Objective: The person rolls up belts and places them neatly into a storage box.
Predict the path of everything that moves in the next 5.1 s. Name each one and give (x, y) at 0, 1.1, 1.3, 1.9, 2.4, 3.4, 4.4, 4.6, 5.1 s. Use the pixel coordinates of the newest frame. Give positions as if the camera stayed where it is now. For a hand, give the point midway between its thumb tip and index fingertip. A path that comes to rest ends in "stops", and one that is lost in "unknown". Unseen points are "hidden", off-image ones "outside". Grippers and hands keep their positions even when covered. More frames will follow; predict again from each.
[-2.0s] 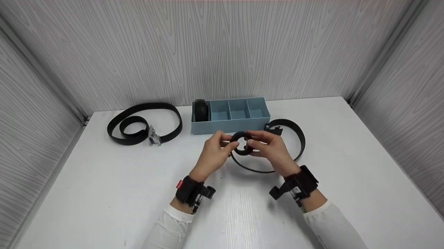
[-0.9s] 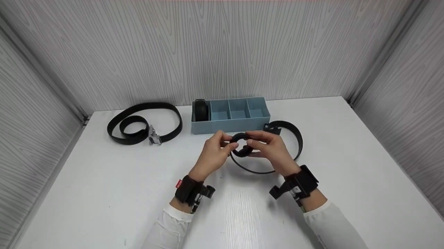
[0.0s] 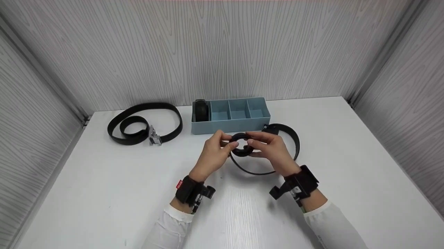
right hand: (245, 134) (244, 135) (241, 142) (245, 133) (243, 140) (242, 139) (241, 139) (240, 141) (245, 134)

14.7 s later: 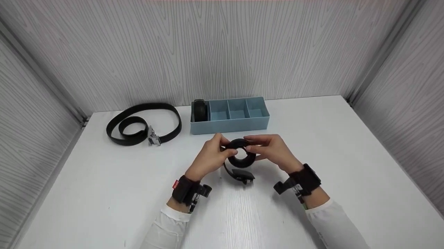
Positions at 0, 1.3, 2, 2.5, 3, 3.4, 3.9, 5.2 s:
right hand: (242, 140) (242, 141) (246, 133) (246, 132) (245, 133) (242, 139) stops

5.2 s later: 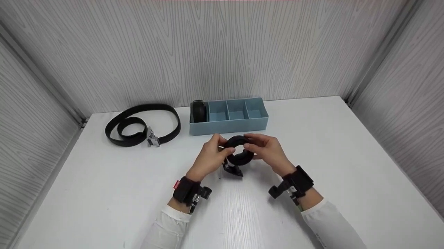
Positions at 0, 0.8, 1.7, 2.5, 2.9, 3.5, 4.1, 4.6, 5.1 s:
black belt with dark buckle: (239, 154) (237, 151) (240, 156) (238, 154) (238, 143) (218, 99) (222, 109) stops
left hand: (228, 143) (229, 141) (239, 139) (235, 143) (234, 135) (217, 95) (219, 102) (195, 99) (148, 127)
right hand: (241, 137) (239, 139) (234, 146) (236, 143) (241, 132) (248, 130) (245, 133) (244, 135) (241, 138)

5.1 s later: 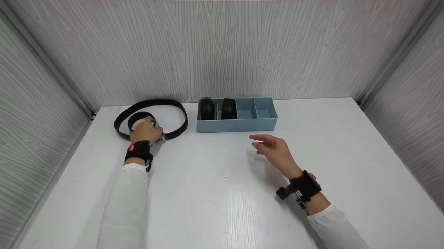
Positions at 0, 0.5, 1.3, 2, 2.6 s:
black belt with silver buckle: (151, 120) (165, 144) (244, 165) (245, 164) (250, 168)
left hand: (155, 122) (175, 149) (245, 168) (232, 164) (235, 165)
right hand: (249, 137) (250, 135) (254, 137) (248, 155) (248, 143)

